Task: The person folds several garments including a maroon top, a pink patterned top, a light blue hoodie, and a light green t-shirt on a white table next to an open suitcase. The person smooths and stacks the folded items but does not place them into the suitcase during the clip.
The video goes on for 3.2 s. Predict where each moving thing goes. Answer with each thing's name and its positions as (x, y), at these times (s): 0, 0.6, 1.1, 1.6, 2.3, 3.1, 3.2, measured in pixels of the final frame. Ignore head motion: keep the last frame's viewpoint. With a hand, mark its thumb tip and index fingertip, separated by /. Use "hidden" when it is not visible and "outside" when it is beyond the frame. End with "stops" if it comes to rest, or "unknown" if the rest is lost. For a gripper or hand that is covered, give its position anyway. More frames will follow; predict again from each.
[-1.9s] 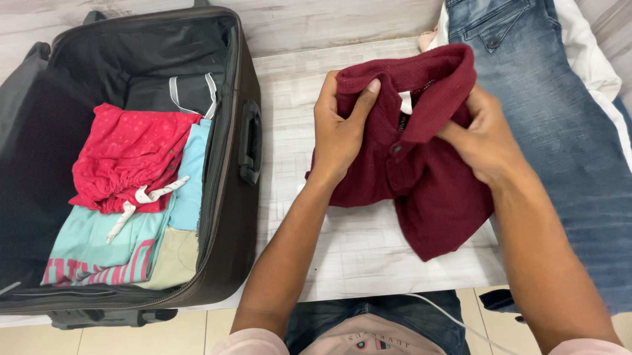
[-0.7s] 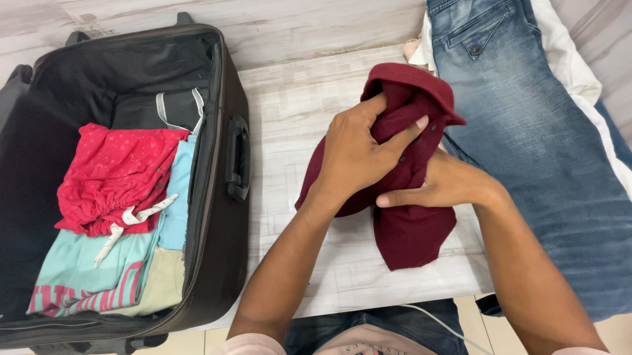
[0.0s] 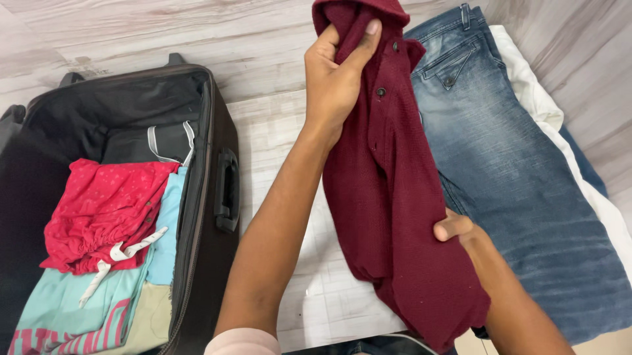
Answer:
maroon polo shirt: (393, 173) (367, 137) (332, 127) (331, 168) (318, 153) (310, 141) (302, 135)
left hand: (375, 28)/(377, 21) (367, 38)/(368, 30) (223, 35)/(220, 27) (304, 60)/(301, 38) (171, 56)/(169, 43) (238, 29)/(239, 26) unknown
right hand: (440, 232)/(395, 198) (385, 225)/(391, 200) (475, 180)/(478, 172) (418, 221)/(420, 204) (511, 221)/(500, 242) (382, 237)/(377, 202) (423, 233)/(406, 207)

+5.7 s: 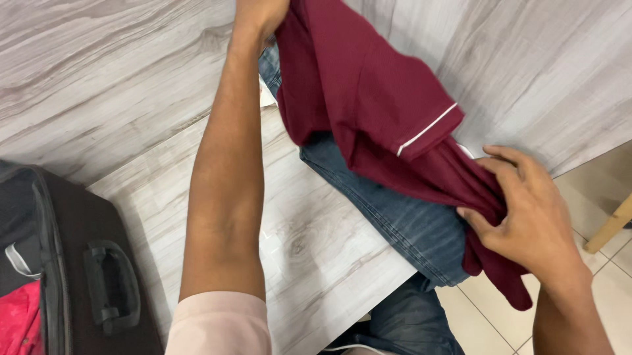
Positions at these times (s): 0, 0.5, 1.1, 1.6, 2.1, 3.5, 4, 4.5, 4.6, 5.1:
maroon polo shirt: (380, 113) (381, 122) (379, 124) (330, 153) stops
pink star-patterned drawstring garment: (18, 320) (18, 320) (18, 320) (18, 320) (18, 320) (182, 142) (228, 130) (304, 163) (305, 167) (290, 225)
right hand: (461, 216)/(481, 164) (408, 198)/(424, 152) (401, 192)/(424, 155) (213, 256)/(212, 239) outside (98, 102)/(104, 91) (199, 65)/(205, 55) (298, 78)/(307, 64) (292, 107)/(301, 92) (262, 156)/(272, 148)

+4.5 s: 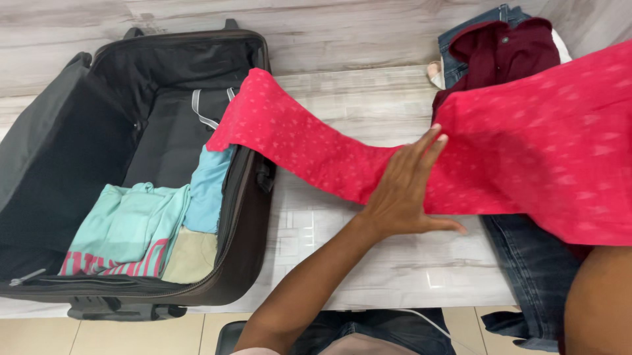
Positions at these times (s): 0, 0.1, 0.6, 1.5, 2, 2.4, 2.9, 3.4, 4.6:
pink star-patterned drawstring garment: (484, 153) (484, 157) (424, 201) (538, 165) (602, 183) outside outside outside (394, 122)
left hand: (465, 233)/(443, 138) (486, 237)/(451, 128) (470, 196)/(463, 156) (421, 1)/outside outside unknown
right hand: (626, 57)/outside (598, 84)/(611, 73) (496, 121)/(506, 118) (631, 298)/(546, 286) outside/(607, 305) outside outside (537, 230)/(601, 178) (255, 159)/(258, 149)

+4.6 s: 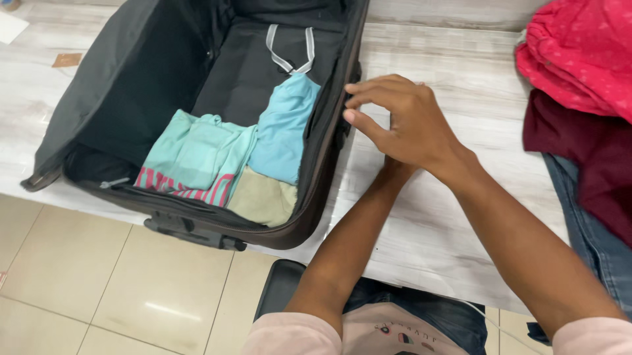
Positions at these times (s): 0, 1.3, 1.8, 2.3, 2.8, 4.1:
light blue hoodie: (283, 128) hidden hidden (541, 159) (502, 185) (571, 134)
left hand: (438, 118)/(429, 91) (418, 134)/(399, 111) (405, 120)/(386, 103) (356, 102)/(396, 101) (439, 150)/(421, 112) (568, 64)/(544, 84)

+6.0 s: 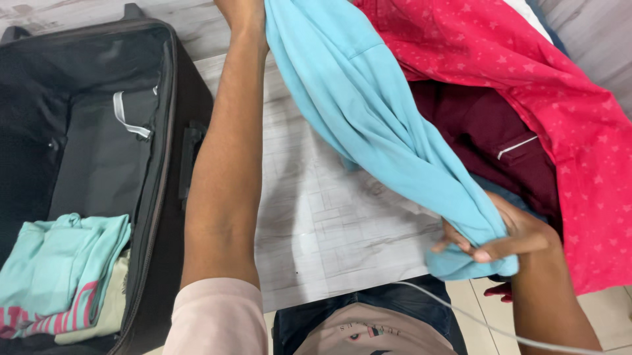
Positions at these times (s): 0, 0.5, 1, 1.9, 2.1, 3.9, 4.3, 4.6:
light blue hoodie: (380, 123) (528, 92) (557, 85) (428, 96) stops
mint green t-shirt with pink lettering: (61, 273) (61, 273) (61, 273) (61, 273) (61, 273) hidden (340, 124) (344, 115)
right hand: (486, 258)/(439, 205) (591, 245)/(627, 190) (552, 195)/(606, 146) (327, 156)/(325, 145) (207, 185)/(204, 178) unknown

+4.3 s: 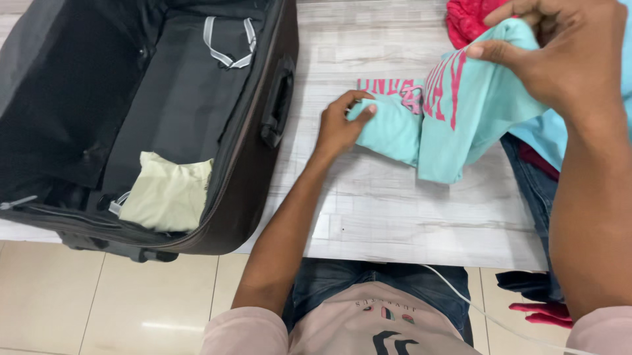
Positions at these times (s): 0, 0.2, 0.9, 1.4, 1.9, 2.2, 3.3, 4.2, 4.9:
mint green t-shirt with pink lettering: (444, 108) (456, 100) (448, 101) (464, 126) (472, 138) (461, 141) (456, 108) (438, 112) (467, 132)
left hand: (374, 106)/(370, 97) (331, 85)/(325, 79) (387, 115)/(381, 107) (415, 111)/(414, 102) (408, 91)/(403, 106) (461, 45)/(469, 70) (394, 52)/(385, 70) (448, 19)/(447, 26) unknown
right hand: (490, 49)/(505, 30) (563, 54)/(574, 39) (486, 118)/(490, 113) (554, 27)/(524, 70) (568, 35)/(573, 41) (425, 161)/(440, 83) (487, 38)/(509, 6) (390, 112)/(455, 59) (487, 196)/(459, 139)

